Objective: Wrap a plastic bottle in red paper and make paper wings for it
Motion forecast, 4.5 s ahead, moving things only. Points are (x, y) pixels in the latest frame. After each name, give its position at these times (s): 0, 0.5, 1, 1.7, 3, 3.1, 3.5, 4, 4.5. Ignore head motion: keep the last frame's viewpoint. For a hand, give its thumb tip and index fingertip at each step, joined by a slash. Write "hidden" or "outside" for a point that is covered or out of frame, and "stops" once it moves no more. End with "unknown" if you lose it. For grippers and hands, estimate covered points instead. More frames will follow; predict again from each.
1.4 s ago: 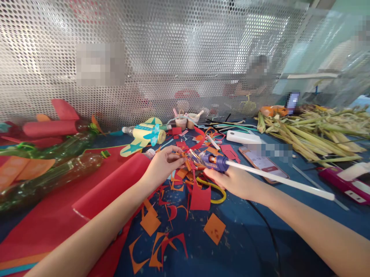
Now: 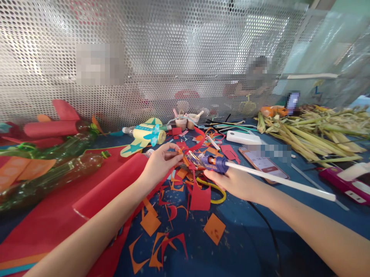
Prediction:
blue hot glue gun: (216, 164) (215, 164) (215, 164) (219, 154) (219, 160) stops
small folded orange paper strip: (184, 158) (182, 156) (180, 153) (179, 152) (187, 188) (187, 188) (187, 190) (185, 195) (187, 198)
left hand: (184, 156)/(180, 152) (183, 154)/(177, 150) (180, 150)/(173, 147) (179, 149)/(173, 147) (183, 191)/(177, 187) (183, 192)/(179, 186) (183, 194)/(182, 191) (182, 200)/(184, 199) (183, 205)/(188, 201)
right hand: (205, 170)/(221, 182) (205, 171)/(219, 182) (205, 171)/(220, 183) (217, 165)/(222, 157) (195, 193)/(196, 196) (197, 191)/(197, 196) (199, 190)/(198, 194) (198, 193)/(196, 195) (198, 197)/(196, 199)

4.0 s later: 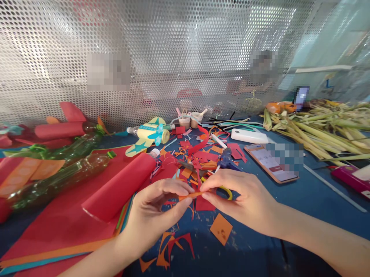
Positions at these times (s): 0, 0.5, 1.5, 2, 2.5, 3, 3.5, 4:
small folded orange paper strip: (191, 195) (193, 198) (179, 174) stops
angular red paper scrap: (205, 204) (205, 204) (205, 204) (199, 205) (219, 113) (214, 124) stops
left hand: (188, 200)/(190, 200) (189, 205)/(194, 201) (178, 174)/(171, 171) (179, 174)/(173, 173) (176, 174)/(172, 172) (176, 174)/(172, 172) (175, 174)/(171, 172) (178, 176)/(175, 174)
right hand: (205, 193)/(202, 195) (205, 197)/(203, 200) (213, 205)/(199, 182) (207, 204)/(204, 207) (224, 118)/(222, 115) (196, 161)/(203, 162) (210, 143)/(212, 141) (240, 173)/(235, 165)

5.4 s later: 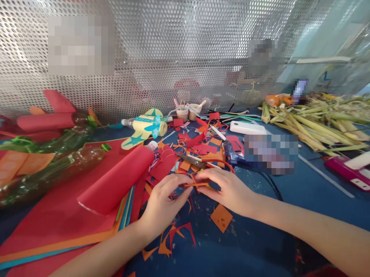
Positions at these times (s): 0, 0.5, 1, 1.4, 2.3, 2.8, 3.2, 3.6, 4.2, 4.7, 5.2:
rounded red paper wing: (165, 164) (165, 164) (165, 164) (165, 164) (165, 164) (164, 160) (167, 160) (174, 157) (196, 168) stops
left hand: (189, 187)/(194, 184) (195, 193)/(200, 193) (189, 187)/(195, 187) (187, 188)/(190, 183) (184, 187)/(188, 188) (167, 172)/(168, 167) (166, 174)/(165, 173) (163, 158)/(166, 159) (192, 177)/(188, 178) (197, 186)/(194, 181) (196, 188)/(194, 180)
right hand: (199, 189)/(195, 182) (204, 192)/(199, 192) (204, 185)/(198, 187) (202, 186)/(198, 188) (202, 186)/(198, 186) (205, 184)/(203, 185) (205, 184)/(203, 186) (207, 182)/(204, 183) (206, 187)/(203, 190) (206, 187)/(203, 187) (206, 184)/(204, 183)

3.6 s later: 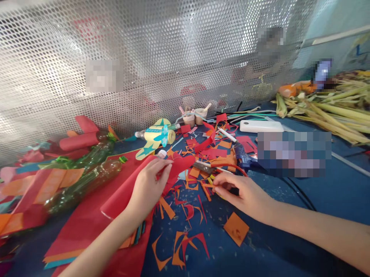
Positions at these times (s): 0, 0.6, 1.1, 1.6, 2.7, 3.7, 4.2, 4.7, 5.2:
blue hot glue gun: (242, 155) (242, 155) (242, 155) (242, 155) (242, 155) (242, 155) (245, 156) (243, 145) (247, 170)
small folded orange paper strip: (209, 185) (206, 197) (208, 196) (209, 196) (210, 193) (210, 192) (205, 183) (196, 176) (197, 177)
rounded red paper wing: (181, 165) (201, 177) (203, 176) (202, 176) (201, 176) (202, 175) (189, 169) (187, 166) (181, 168)
long wide orange paper strip: (223, 162) (223, 162) (223, 162) (223, 162) (223, 162) (223, 162) (223, 162) (232, 148) (242, 160)
left hand: (172, 167)/(175, 167) (201, 185)/(198, 185) (207, 194)/(205, 188) (206, 196)/(204, 188) (208, 196)/(210, 191) (207, 195)/(210, 189) (201, 188)/(199, 187) (193, 183)/(190, 176) (196, 182)/(194, 180)
right hand: (217, 189)/(215, 190) (216, 195)/(213, 198) (216, 194)/(214, 195) (217, 192)/(214, 190) (216, 191)/(217, 190) (217, 190)/(217, 189) (257, 163)/(255, 157) (254, 155)/(254, 145) (231, 176)/(226, 174)

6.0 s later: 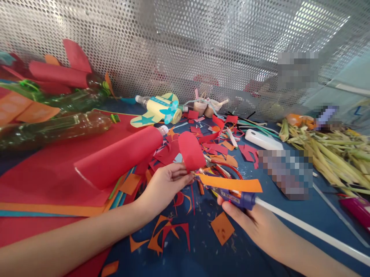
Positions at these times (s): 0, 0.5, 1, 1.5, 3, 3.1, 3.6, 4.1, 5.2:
blue hot glue gun: (236, 197) (237, 201) (238, 205) (238, 204) (255, 169) (251, 162) (244, 163) stops
small folded orange paper strip: (195, 172) (196, 172) (197, 174) (197, 174) (200, 170) (200, 169) (214, 184) (220, 193) (219, 194)
rounded red paper wing: (191, 151) (192, 151) (195, 153) (195, 153) (195, 150) (194, 150) (207, 163) (212, 170) (211, 169)
long wide orange paper strip: (230, 184) (230, 189) (229, 194) (230, 193) (243, 158) (239, 153) (232, 159) stops
left hand: (199, 178)/(194, 173) (197, 179)/(196, 172) (197, 180)/(200, 173) (198, 180)/(200, 172) (198, 174)/(195, 167) (198, 174)/(195, 166) (213, 190)/(209, 179) (220, 199)/(214, 186) (211, 181)/(205, 180)

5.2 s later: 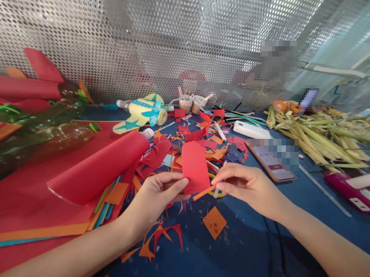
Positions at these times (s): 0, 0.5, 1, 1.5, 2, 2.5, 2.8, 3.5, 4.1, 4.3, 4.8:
small folded orange paper strip: (204, 192) (199, 194) (201, 199) (199, 197) (197, 195) (196, 194) (196, 195) (200, 194) (199, 196) (200, 196) (201, 192)
left hand: (195, 181)/(191, 180) (194, 183)/(191, 185) (193, 181)/(189, 182) (191, 180)/(187, 182) (192, 183)/(188, 184) (194, 185)/(190, 185) (194, 184)/(190, 186) (198, 193)/(195, 185) (199, 193)/(197, 186) (201, 196)/(199, 187) (200, 196)/(201, 187)
right hand: (216, 185)/(214, 187) (215, 192)/(212, 193) (214, 192)/(210, 194) (210, 194)/(209, 194) (209, 190)/(208, 193) (208, 189)/(211, 194) (208, 191)/(212, 196) (210, 192)/(212, 188) (209, 197)/(204, 197) (210, 194)/(206, 196) (211, 193)/(208, 190)

